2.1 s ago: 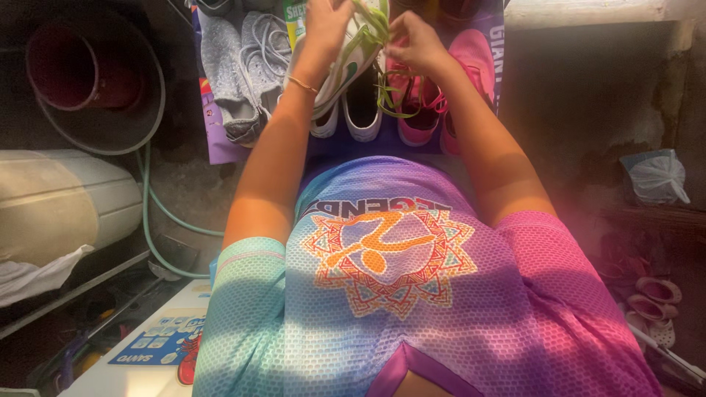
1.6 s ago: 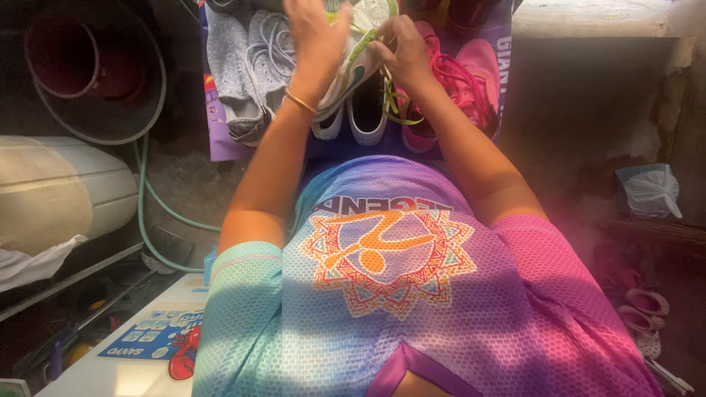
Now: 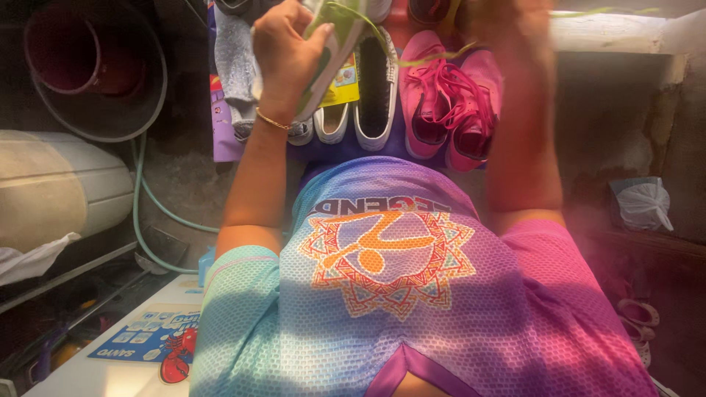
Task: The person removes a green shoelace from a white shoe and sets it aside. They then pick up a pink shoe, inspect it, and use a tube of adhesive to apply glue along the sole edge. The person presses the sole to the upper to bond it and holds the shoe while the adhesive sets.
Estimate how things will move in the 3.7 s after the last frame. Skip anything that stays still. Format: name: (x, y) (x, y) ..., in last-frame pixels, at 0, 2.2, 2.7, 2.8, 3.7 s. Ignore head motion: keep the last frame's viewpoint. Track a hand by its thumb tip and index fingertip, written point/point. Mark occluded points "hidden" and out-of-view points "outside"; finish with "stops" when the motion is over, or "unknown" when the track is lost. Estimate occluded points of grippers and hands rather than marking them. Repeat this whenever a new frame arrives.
white sneaker with green trim: (329, 50) (339, 59) (347, 37) (349, 32) (371, 37)
green shoelace: hidden (320, 12) (331, 12) (330, 30) (372, 24)
left hand: (327, 22)/(309, 24) outside (341, 43)/(338, 22) (338, 56)/(337, 38) (279, 55)/(285, 55)

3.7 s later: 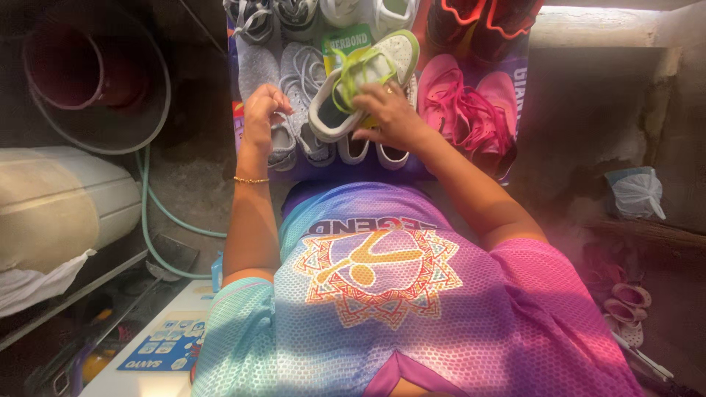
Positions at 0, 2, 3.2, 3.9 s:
yellow and green adhesive pack: (346, 46) (336, 20) (306, 77) (202, 105)
left hand: (273, 102)/(279, 102) (329, 96)/(316, 77) (308, 111)/(308, 91) (380, 120)/(367, 94)

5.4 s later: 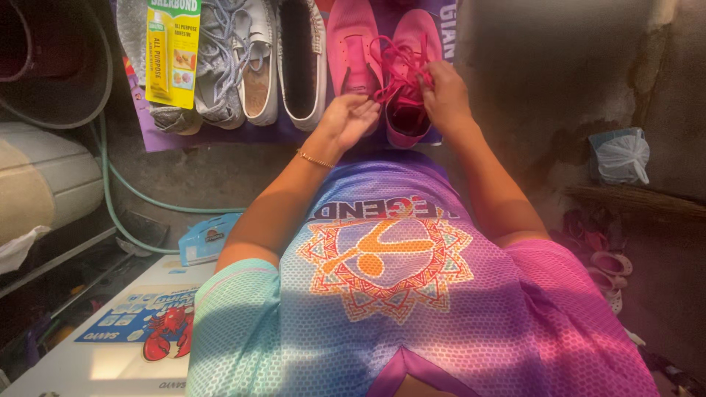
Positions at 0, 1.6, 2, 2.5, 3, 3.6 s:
wooden shoe brush with black bristles: (298, 57) (352, 6) (456, 28) hidden hidden (535, 51)
pink sneaker: (355, 57) (373, 60) (348, 35) (350, 38) (335, 55) (382, 56)
pink shoelace: (404, 68) (549, 186) stops
left hand: (363, 92)/(372, 92) (327, 64)/(361, 52) (287, 8)/outside (316, 56)/(340, 42) (357, 107)/(348, 116) (398, 108)/(381, 105)
right hand: (416, 75)/(423, 67) (331, 21)/outside (395, 28)/outside unknown

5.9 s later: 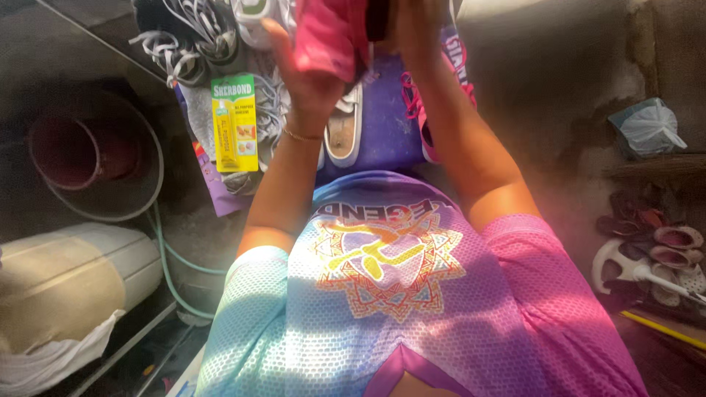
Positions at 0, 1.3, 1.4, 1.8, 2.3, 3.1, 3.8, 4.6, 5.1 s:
wooden shoe brush with black bristles: (383, 20) (360, 78) (385, 71) (329, 53) (308, 75) (275, 108) stops
pink sneaker: (329, 35) (349, 40) (354, 45) (285, 50) (287, 66) (326, 84) (339, 99) (351, 94) (385, 90)
left hand: (253, 23)/outside (343, 30)/(366, 14) (322, 29)/(348, 12) (246, 46)/(261, 19) (317, 105)/(315, 98) (332, 65)/(291, 24) (351, 86)/(347, 60) (379, 142)/(377, 52) (391, 125)/(372, 59)
right hand: (365, 26)/outside (368, 85)/(400, 54) (377, 88)/(408, 56) (355, 100)/(385, 56) (321, 139)/(324, 106) (357, 85)/(357, 46) (372, 92)/(354, 75) (378, 144)/(377, 54) (419, 58)/(409, 54)

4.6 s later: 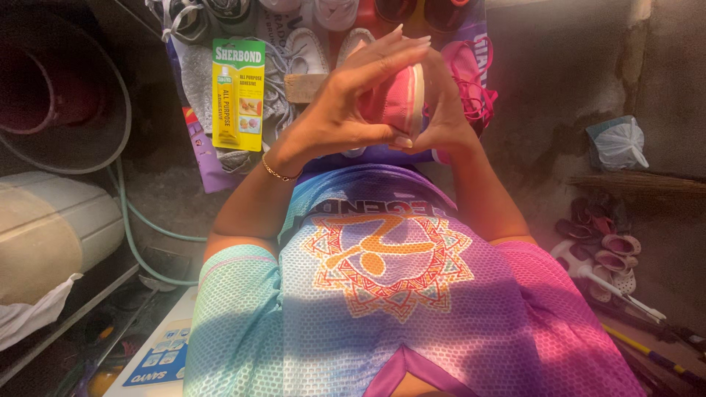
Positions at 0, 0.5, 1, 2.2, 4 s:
pink sneaker: (395, 97) (407, 88) (379, 81) (364, 91) (364, 91)
pink sneaker: (466, 88) (466, 88) (435, 87) (401, 91) (409, 95)
pink shoelace: (474, 95) (474, 95) (433, 76) (317, 45) (332, 75)
left hand: (400, 145)/(418, 49) (403, 121)/(393, 48) (380, 103)/(385, 51) (321, 40)/(328, 48) (406, 90)/(411, 83)
right hand: (393, 144)/(410, 47) (442, 56)/(429, 48) (432, 102)/(440, 70) (368, 15)/(376, 5) (338, 38)/(339, 13)

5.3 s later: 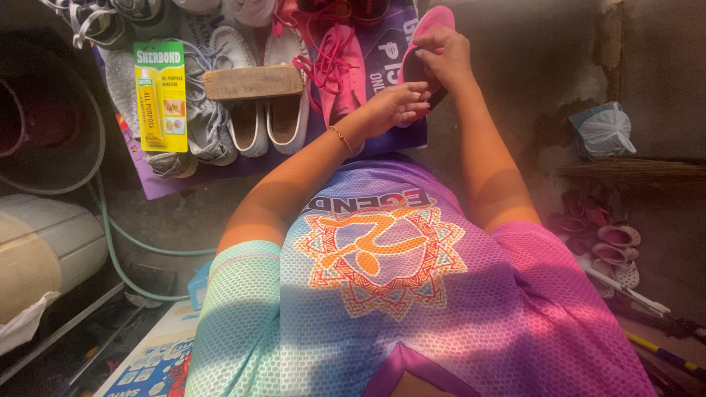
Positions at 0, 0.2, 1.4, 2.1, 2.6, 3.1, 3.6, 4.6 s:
wooden shoe brush with black bristles: (253, 83) (253, 83) (277, 53) (342, 27) (350, 15) outside outside (397, 21)
pink sneaker: (426, 61) (419, 64) (222, 97) (265, 97) (262, 86) (266, 56) (320, 46) (272, 13)
left hand: (414, 95)/(422, 86) (410, 84)/(410, 77) (210, 98)/(226, 89) (297, 102)/(305, 98) (305, 88)/(308, 85) (289, 90)/(289, 90) (321, 83)/(320, 89) outside
right hand: (416, 55)/(416, 42) (425, 39)/(427, 34) (297, 81)/(299, 50) (342, 73)/(348, 17) (349, 40)/outside (358, 7)/outside outside (378, 50)/(418, 13)

